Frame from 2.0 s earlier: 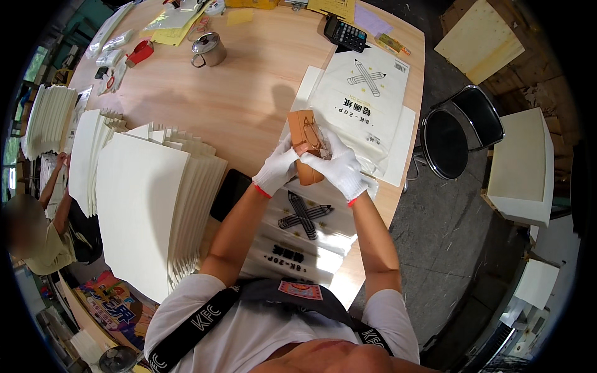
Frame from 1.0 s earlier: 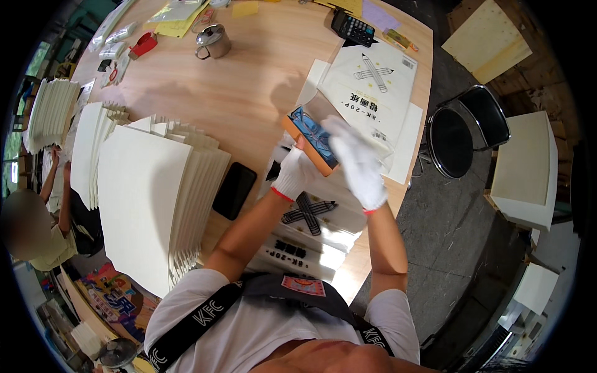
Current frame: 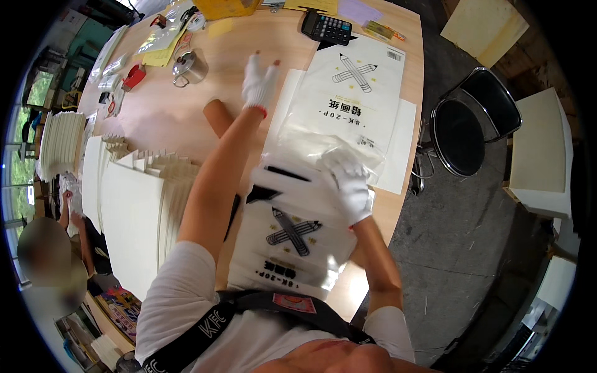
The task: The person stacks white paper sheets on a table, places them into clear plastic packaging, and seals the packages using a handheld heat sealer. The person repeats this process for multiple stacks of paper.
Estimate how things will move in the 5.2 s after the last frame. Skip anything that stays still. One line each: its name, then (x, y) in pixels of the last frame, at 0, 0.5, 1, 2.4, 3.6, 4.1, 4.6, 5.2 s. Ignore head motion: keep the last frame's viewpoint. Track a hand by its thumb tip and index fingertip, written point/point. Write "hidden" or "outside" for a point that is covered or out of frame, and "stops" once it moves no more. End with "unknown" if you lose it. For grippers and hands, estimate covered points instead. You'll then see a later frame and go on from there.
black calculator: (326, 28) (317, 26) (261, 28) stops
clear plastic bag with pencil print: (289, 242) (289, 242) (289, 242) (289, 242) (285, 261) (278, 277) (267, 296) (226, 330)
left hand: (274, 66)/(254, 56) (296, 31)/(293, 32) (279, 79)/(276, 69) (256, 314)/(261, 305) (275, 284)/(277, 274) (268, 282)/(278, 274) (263, 320)/(269, 317) (183, 308)/(181, 306)
right hand: (329, 172)/(332, 160) (324, 182)/(328, 170) (385, 193)/(383, 180) (248, 327)/(251, 323) (282, 296)/(283, 289) (285, 301)/(288, 301) (265, 295)/(272, 281) (167, 303)/(180, 303)

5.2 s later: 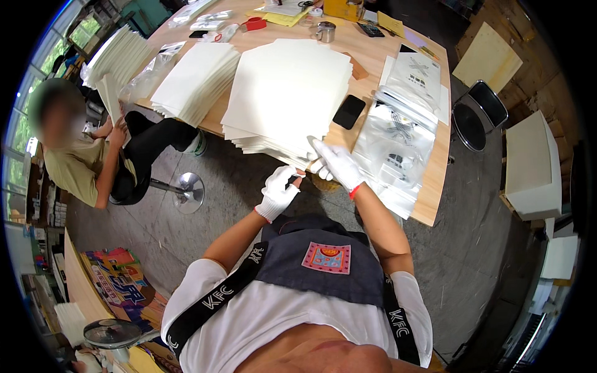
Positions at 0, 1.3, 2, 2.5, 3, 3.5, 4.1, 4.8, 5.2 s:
bundle of white paper sheets: (282, 98) (388, 130) (398, 211) (407, 170) (379, 190) (378, 191) (381, 173) (444, 52) (415, 75)
clear plastic bag with pencil print: (392, 154) (392, 154) (402, 157) (412, 161) (384, 176) (376, 192) (377, 178) (442, 56) (412, 78)
left hand: (299, 180)/(300, 175) (344, 222)/(358, 174) (404, 155)/(416, 149) (413, 233)/(416, 236) (352, 226)/(355, 220) (316, 223)/(316, 221) (331, 202)/(331, 199) (407, 65)/(400, 60) (377, 85)/(374, 78)
right hand: (316, 141)/(314, 160) (370, 169)/(378, 155) (396, 229)/(400, 226) (396, 185)/(398, 178) (390, 229)/(404, 224) (373, 264)/(377, 266) (390, 230)/(386, 232) (451, 103)/(448, 99) (423, 104)/(421, 108)

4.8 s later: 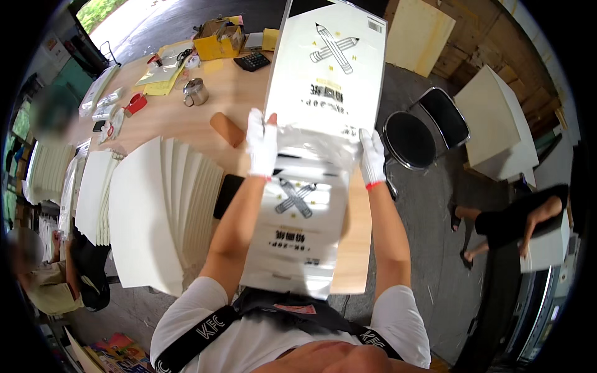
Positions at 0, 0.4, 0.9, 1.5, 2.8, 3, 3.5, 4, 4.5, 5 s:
bundle of white paper sheets: (326, 70) (310, 104) stops
clear plastic bag with pencil print: (326, 76) (309, 108) stops
bundle of white paper sheets: (142, 214) (142, 214) (142, 214) (142, 214) (142, 214) (146, 222) (144, 221) (182, 269) (196, 286) (347, 339)
left hand: (272, 119)/(264, 113) (268, 134)/(263, 127) (299, 286)/(305, 275) (170, 319)/(168, 313) (174, 268)/(168, 250) (174, 264)/(172, 253) (178, 303)/(178, 299) (160, 302)/(168, 297) (209, 347)/(175, 308) (286, 273)/(286, 261)
right hand: (360, 134)/(358, 126) (333, 134)/(334, 137) (347, 181)/(352, 168) (196, 271)/(208, 262) (196, 265)/(208, 264) (195, 258)/(205, 263) (165, 247)/(181, 244) (224, 312)/(226, 289) (188, 325)/(197, 294) (347, 346)/(349, 338)

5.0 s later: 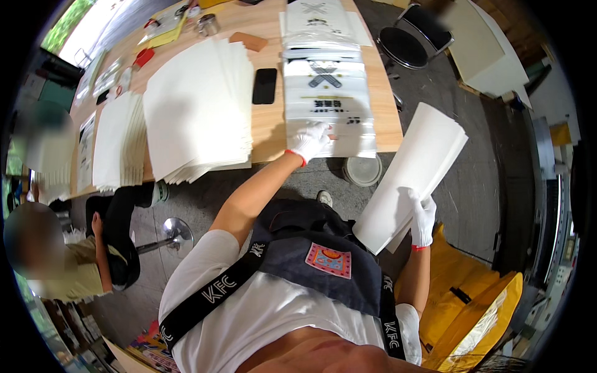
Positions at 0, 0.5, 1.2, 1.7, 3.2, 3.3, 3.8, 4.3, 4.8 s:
bundle of white paper sheets: (410, 177) (406, 173) (349, 115) (390, 138) (356, 111) (351, 113) (337, 150) (328, 159) (327, 142)
clear plastic bag with pencil print: (326, 104) (329, 103) (309, 90) (334, 103) (353, 101) (353, 105) (337, 128) (329, 161) (326, 147)
left hand: (332, 138)/(328, 129) (328, 139)/(326, 138) (326, 100)/(329, 95) (333, 90)/(342, 81) (392, 163)/(404, 165) (381, 176)/(392, 177) (317, 182)/(318, 178) (280, 227)/(279, 225) (279, 191)/(271, 192)
right hand: (412, 191)/(409, 188) (403, 187)/(401, 183) (357, 123)/(354, 115) (393, 167)/(397, 154) (357, 143)/(364, 132) (349, 148)/(354, 134) (371, 185)/(379, 184) (355, 238)/(360, 239) (383, 179)/(377, 179)

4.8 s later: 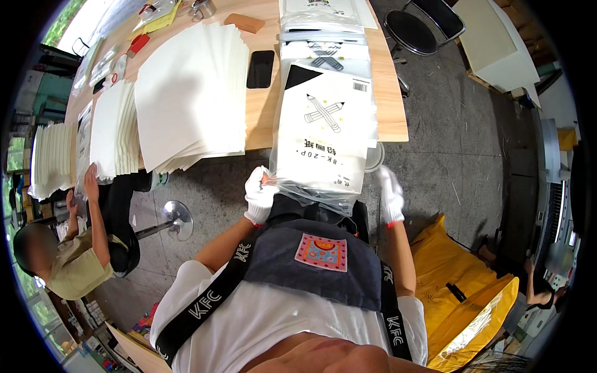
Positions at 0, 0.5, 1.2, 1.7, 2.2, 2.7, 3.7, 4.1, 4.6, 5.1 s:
bundle of white paper sheets: (323, 131) (320, 128) (390, 62) outside outside outside stops
clear plastic bag with pencil print: (321, 136) (319, 137) (389, 75) outside outside (315, 1) stops
clear plastic bag with pencil print: (326, 59) (326, 59) (326, 59) (326, 59) (326, 59) (326, 59) (330, 87) (343, 88) (338, 85) (335, 81)
left hand: (273, 180)/(265, 182) (251, 178)/(257, 172) (372, 129)/(364, 115) outside (295, 23)/(285, 10) (324, 133)/(324, 124) (317, 71)/(318, 61) (341, 84)/(344, 70) (344, 109)/(342, 103) (344, 84)/(339, 76)
right hand: (383, 171)/(377, 169) (351, 168)/(346, 166) (380, 150)/(367, 142) outside/(365, 1) (343, 17)/(353, 15) (374, 107)/(372, 102) (337, 110)/(334, 117) (354, 123)/(343, 143) (373, 126)/(365, 127) (328, 92)/(327, 80)

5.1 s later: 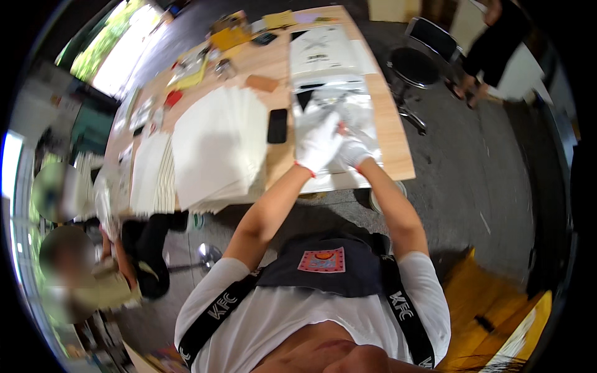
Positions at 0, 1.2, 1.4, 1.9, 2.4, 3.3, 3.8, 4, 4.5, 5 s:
bundle of white paper sheets: (213, 147) (250, 186) (247, 190) (261, 185) (382, 177) (351, 141) (334, 176) (336, 178) (329, 186) (328, 162)
clear plastic bag with pencil print: (336, 131) (321, 143) (321, 143) (321, 143) (327, 139) (342, 137) (334, 167) (336, 165) (329, 188) (325, 170)
left hand: (342, 133)/(337, 126) (217, 226)/(232, 215) (221, 227)/(229, 218) (275, 240)/(239, 203) (339, 141)/(332, 117) (378, 211)/(390, 211) (336, 223)/(338, 218) (300, 206)/(296, 203) (287, 226)/(282, 230) (280, 233)/(279, 233)
right hand: (333, 141)/(332, 130) (294, 212)/(302, 219) (289, 195)/(290, 177) (256, 214)/(262, 182) (385, 223)/(392, 210) (353, 161)/(357, 146) (374, 211)/(381, 201) (373, 214)/(381, 216) (377, 215)/(377, 220) (353, 187)/(351, 182)

